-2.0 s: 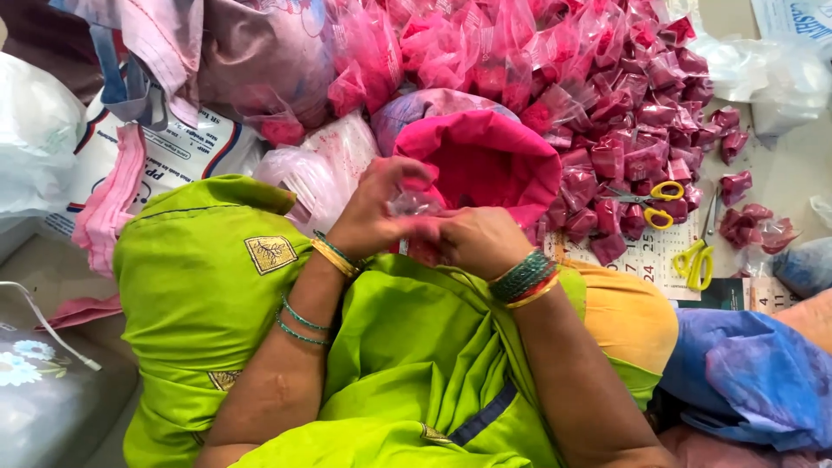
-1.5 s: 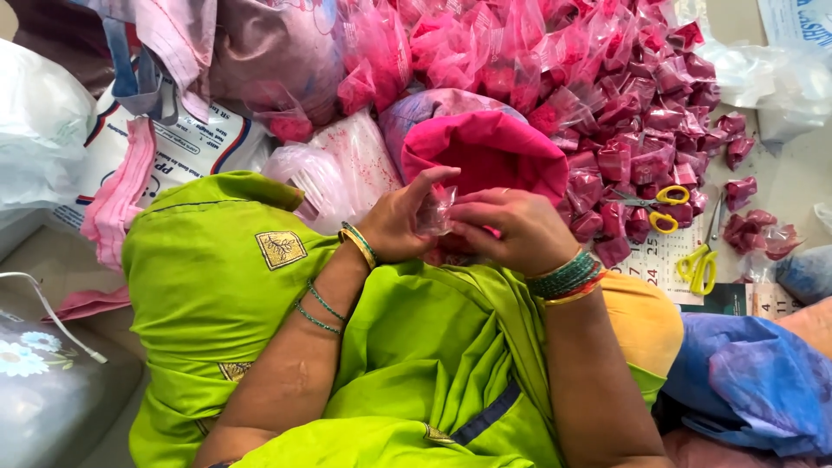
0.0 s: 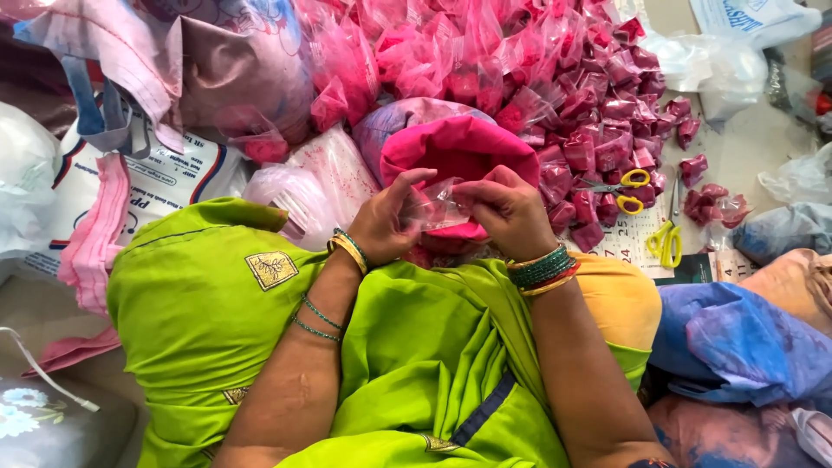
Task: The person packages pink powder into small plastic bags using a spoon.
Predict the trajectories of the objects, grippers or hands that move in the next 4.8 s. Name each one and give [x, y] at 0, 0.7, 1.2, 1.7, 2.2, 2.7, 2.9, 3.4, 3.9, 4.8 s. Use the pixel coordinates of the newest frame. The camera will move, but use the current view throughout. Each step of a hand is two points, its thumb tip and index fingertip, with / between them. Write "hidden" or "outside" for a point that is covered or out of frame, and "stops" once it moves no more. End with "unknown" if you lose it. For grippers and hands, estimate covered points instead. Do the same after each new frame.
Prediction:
small clear plastic bag: [434, 207] [422, 193] [417, 189] [416, 189] [416, 184] stops
metal spoon: hidden [485, 219] [511, 198] [512, 189] [503, 167] [505, 157] [513, 173] [515, 189] [498, 177] [515, 171]
left hand: [416, 223]/[430, 171] [406, 216]/[411, 166] [401, 213]/[405, 162] [399, 211]/[405, 163] [400, 207]/[402, 158] [400, 209]/[402, 158] [401, 209]/[404, 156] [399, 208]/[398, 156] [397, 207]/[396, 152] [400, 204]/[395, 150]
right hand: [475, 205]/[460, 188] [490, 229]/[506, 219] [521, 175]/[526, 182] [536, 183]/[543, 186] [554, 168]/[563, 177] [548, 172]/[551, 183] [533, 165]/[537, 172] [521, 176]/[530, 179] [536, 178]/[547, 182] [538, 164]/[543, 172]

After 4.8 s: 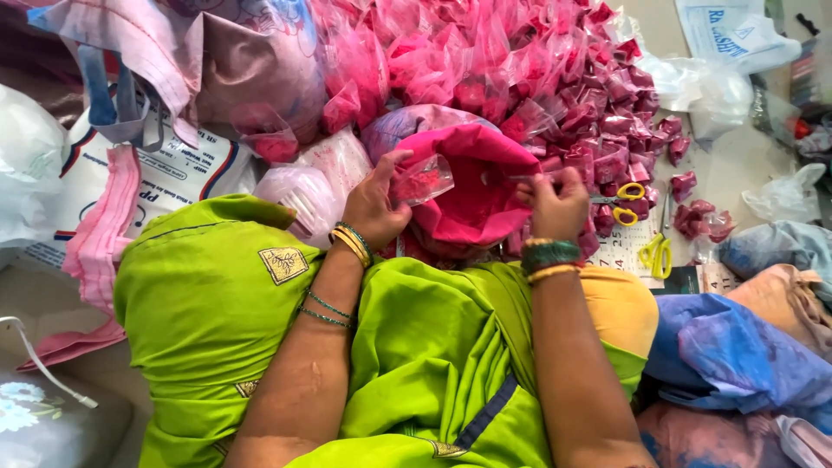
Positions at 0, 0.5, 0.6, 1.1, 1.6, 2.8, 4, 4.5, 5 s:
small clear plastic bag: [421, 181] [419, 182] [420, 181] [420, 180] [424, 180] [420, 180] [421, 172] [417, 165] [398, 171]
metal spoon: [516, 178] [506, 201] [503, 201] [504, 186] [478, 169] [503, 191] [506, 164] [449, 161] [540, 130]
left hand: [407, 204]/[406, 151] [405, 203]/[405, 151] [405, 204]/[404, 151] [405, 202]/[405, 149] [409, 205]/[410, 151] [408, 201]/[407, 147] [412, 196]/[405, 142] [427, 195]/[412, 137] [377, 165]/[408, 145]
right hand: [539, 172]/[544, 180] [518, 192]/[523, 186] [521, 193]/[526, 189] [544, 182]/[552, 187] [512, 161]/[521, 171] [522, 185]/[527, 178] [555, 163]/[562, 168] [473, 187]/[479, 192] [586, 136]/[592, 145]

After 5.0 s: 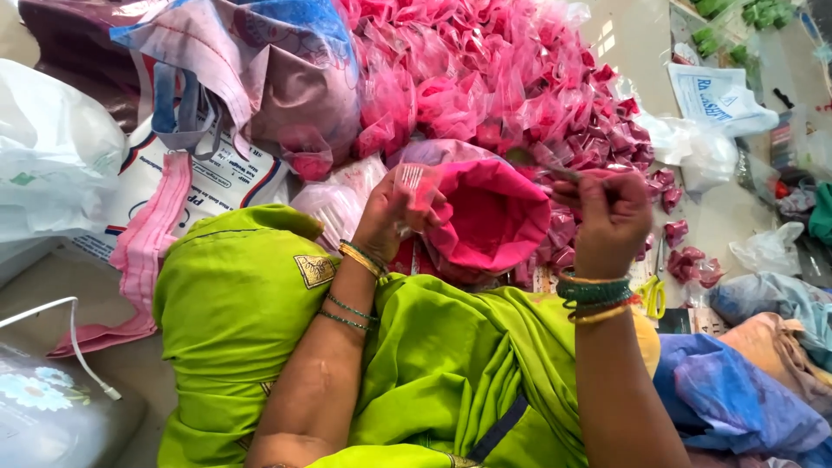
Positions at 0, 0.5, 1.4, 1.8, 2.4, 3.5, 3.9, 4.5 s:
small clear plastic bag: [416, 195] [404, 179] [386, 185] [382, 182] [379, 178] [456, 216] [453, 211] [420, 198]
metal spoon: [549, 168] [511, 209] [507, 226] [503, 227] [494, 224] [509, 196] [483, 217] [512, 232]
left hand: [399, 188]/[426, 172] [406, 173]/[409, 161] [369, 160]/[378, 159] [338, 161]/[390, 162] [419, 194]/[347, 142] [464, 240]/[457, 173] [459, 233]/[450, 170] [436, 190]/[428, 177]
right hand: [590, 176]/[596, 184] [518, 202]/[524, 208] [517, 210]/[524, 216] [515, 213]/[523, 220] [518, 217]/[526, 220] [557, 190]/[563, 195] [494, 228]/[505, 230] [537, 221]/[543, 228]

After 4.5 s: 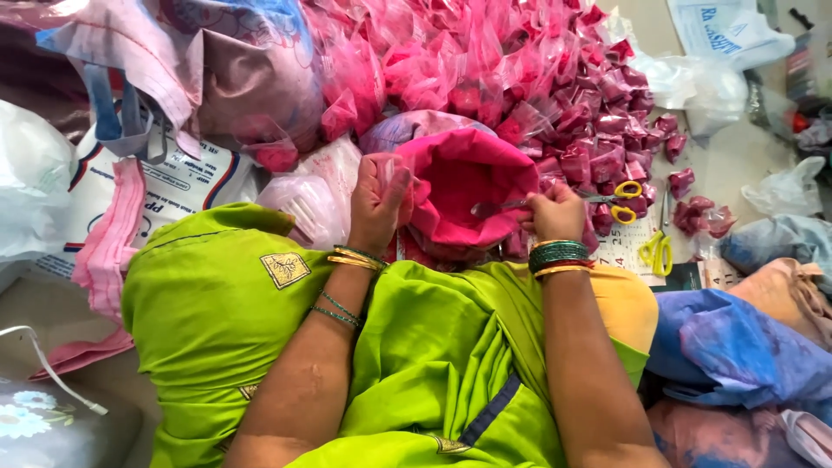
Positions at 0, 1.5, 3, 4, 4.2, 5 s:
small clear plastic bag: [394, 185] [473, 153] [483, 157] [453, 223] [455, 218] [554, 122]
left hand: [409, 174]/[401, 161] [434, 192]/[434, 162] [457, 200]/[454, 159] [471, 226]/[468, 230] [472, 220]/[475, 221] [433, 184]/[413, 144]
right hand: [530, 193]/[537, 199] [497, 155]/[494, 149] [512, 143]/[508, 122] [494, 212]/[493, 202] [505, 205]/[501, 197] [613, 106]/[611, 108]

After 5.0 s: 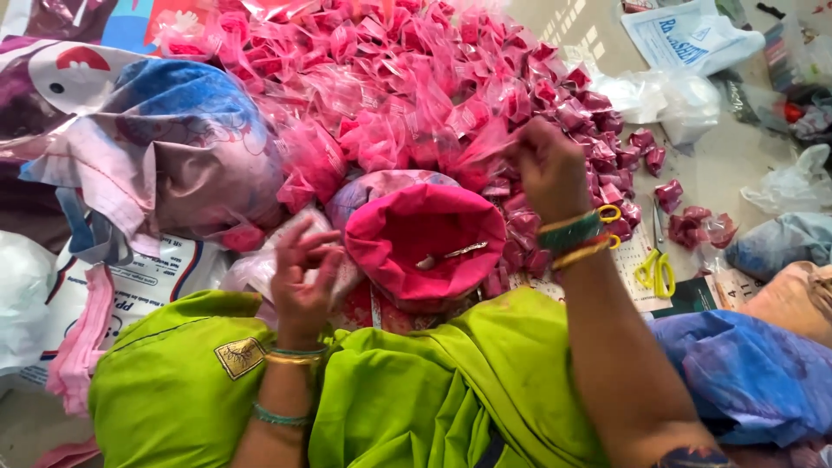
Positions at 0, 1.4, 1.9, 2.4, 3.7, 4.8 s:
small clear plastic bag: [486, 156] [460, 161] [470, 158] stops
small clear plastic bag: hidden hidden hidden [227, 260] [353, 238] [352, 283]
left hand: [342, 257]/[312, 222] [258, 272]/[259, 269] [240, 267]/[240, 269] [234, 278]/[225, 274] [327, 248]/[322, 253] [347, 264]/[341, 265]
right hand: [519, 143]/[517, 145] [481, 164]/[476, 146] [467, 184]/[460, 178] [453, 200]/[445, 193] [377, 222]/[378, 202] [368, 311]/[374, 284]

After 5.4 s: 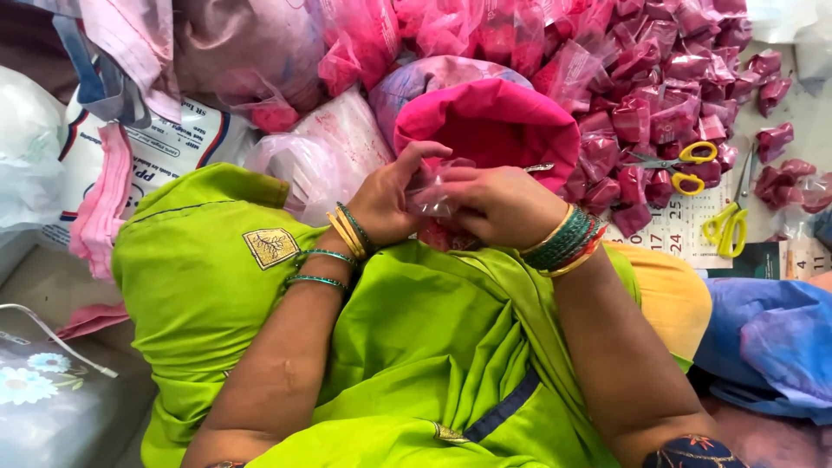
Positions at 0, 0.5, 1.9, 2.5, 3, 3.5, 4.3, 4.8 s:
metal spoon: [533, 169] [514, 174] [543, 160] [530, 148] [525, 142] [464, 154] [547, 156] [519, 152]
small clear plastic bag: [433, 195] [435, 179] [422, 156] [426, 155] [429, 159] [428, 155] stops
left hand: [433, 215]/[450, 153] [426, 201]/[437, 151] [408, 174]/[409, 126] [408, 176]/[412, 125] [409, 179]/[415, 126] [410, 179]/[414, 124] stops
right hand: [454, 222]/[425, 206] [541, 158]/[546, 143] [558, 148]/[555, 142] [563, 157]/[557, 147] [570, 151]/[561, 141] [510, 157]/[496, 146] [565, 146]/[561, 139] [535, 154]/[534, 143]

